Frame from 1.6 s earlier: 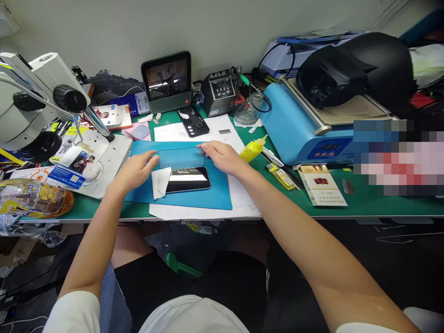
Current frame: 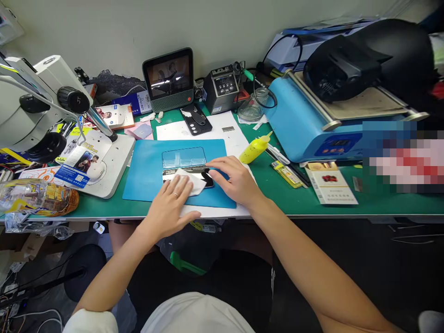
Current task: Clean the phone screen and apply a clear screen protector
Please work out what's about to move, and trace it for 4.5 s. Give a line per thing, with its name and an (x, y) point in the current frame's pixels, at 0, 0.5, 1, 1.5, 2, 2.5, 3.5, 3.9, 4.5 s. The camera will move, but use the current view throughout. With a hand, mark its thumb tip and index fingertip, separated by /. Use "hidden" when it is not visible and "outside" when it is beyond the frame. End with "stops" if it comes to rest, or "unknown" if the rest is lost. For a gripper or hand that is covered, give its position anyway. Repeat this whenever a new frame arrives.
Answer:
white cleaning cloth: (191, 182) (175, 180) (182, 172) (195, 177) (188, 172) (201, 175) (176, 175) (173, 183) (200, 171)
left hand: (201, 212)/(194, 182) (192, 204)/(176, 178) (216, 195)/(198, 168) (215, 197)/(191, 168) (208, 196)/(190, 169) (221, 201)/(202, 172) (199, 196)/(178, 171) (198, 208)/(178, 179) (233, 197)/(207, 166)
right hand: (211, 171)/(203, 168) (214, 168)/(204, 166) (217, 167)/(206, 165) (220, 166)/(208, 163) (222, 166)/(209, 163) (214, 170)/(207, 163) (206, 186)/(204, 158) (207, 186)/(203, 158) (220, 165)/(211, 156)

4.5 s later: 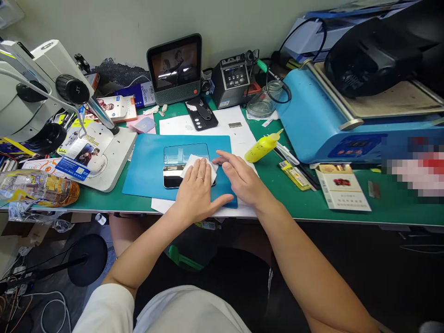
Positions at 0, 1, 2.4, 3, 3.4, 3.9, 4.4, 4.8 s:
white cleaning cloth: (201, 168) (205, 174) (168, 176) (175, 172) (173, 181) (175, 179) (174, 178) (177, 174)
left hand: (233, 197)/(209, 164) (238, 208)/(215, 173) (177, 195)/(172, 174) (181, 185)/(178, 172) (175, 194)/(176, 179) (177, 191)/(177, 176) (175, 190)/(176, 174) (188, 191)/(181, 174)

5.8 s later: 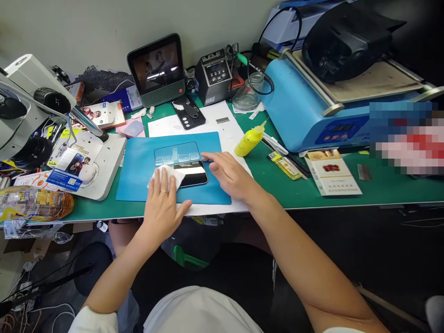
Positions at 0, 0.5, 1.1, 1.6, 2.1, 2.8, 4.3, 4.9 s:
white cleaning cloth: (169, 177) (172, 179) (187, 175) (195, 170) (178, 170) (162, 173) (174, 170) (162, 174)
left hand: (190, 201)/(174, 177) (200, 210)/(180, 180) (214, 203)/(196, 175) (233, 198)/(205, 167) (211, 191)/(184, 168) (192, 195)/(169, 171) (210, 192)/(182, 169) (197, 194)/(170, 171)

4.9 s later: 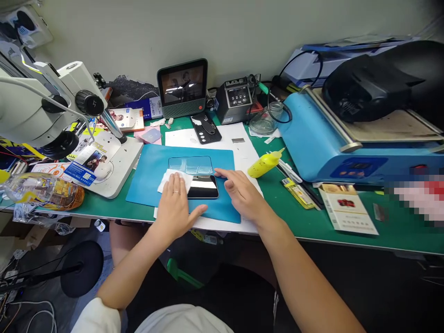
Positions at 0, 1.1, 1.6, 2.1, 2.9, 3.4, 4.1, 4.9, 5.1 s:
white cleaning cloth: (176, 180) (176, 184) (203, 184) (184, 180) (175, 189) (201, 186) (209, 189) (195, 190) (181, 182)
left hand: (208, 206)/(183, 178) (207, 218)/(184, 186) (232, 225)/(209, 185) (217, 209)/(192, 178) (205, 215)/(184, 186) (232, 215)/(211, 185) (232, 215)/(220, 188) (214, 212)/(200, 186) (201, 210)/(186, 185)

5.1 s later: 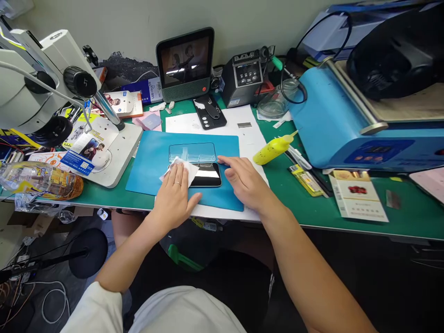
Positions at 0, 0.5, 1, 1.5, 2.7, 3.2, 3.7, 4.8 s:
white cleaning cloth: (180, 171) (182, 181) (179, 176) (178, 173) (172, 177) (169, 180) (165, 183) (161, 184)
yellow squeeze bottle: (273, 149) (273, 149) (273, 149) (273, 149) (273, 149) (266, 150) (201, 176) (224, 175)
left hand: (201, 199)/(186, 174) (205, 205)/(189, 176) (204, 203)/(187, 173) (206, 206)/(183, 174) (200, 204)/(181, 175) (191, 206)/(173, 177) (172, 196)/(170, 183) (160, 186)/(165, 183)
right hand: (224, 171)/(213, 159) (224, 172)/(212, 160) (224, 172)/(213, 161) (223, 172)/(211, 160) (245, 166)/(250, 148) (251, 156)/(270, 136) (193, 184)/(189, 167) (217, 181)/(211, 167)

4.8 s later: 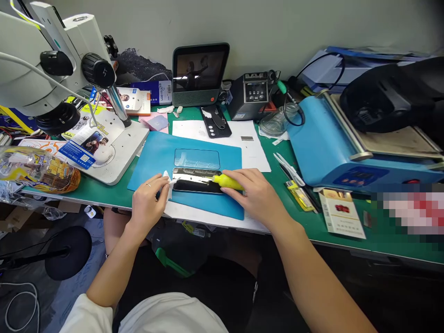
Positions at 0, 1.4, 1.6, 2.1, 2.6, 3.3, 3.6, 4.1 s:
white cleaning cloth: (167, 184) (196, 173) (209, 176) (182, 171) (189, 173) (204, 176) (210, 187) (196, 178)
yellow squeeze bottle: (231, 182) (265, 171) stops
left hand: (166, 186)/(171, 183) (217, 201)/(207, 174) (234, 209)/(217, 177) (206, 198)/(194, 170) (212, 200)/(202, 174) (225, 199)/(214, 173) (224, 216)/(221, 188) (217, 205)/(205, 176)
right hand: (223, 187)/(219, 173) (256, 175)/(283, 150) (285, 178)/(343, 152) (232, 184)/(230, 160) (230, 181)/(223, 162) (234, 181)/(227, 162) (229, 181)/(223, 164) (216, 190)/(220, 164)

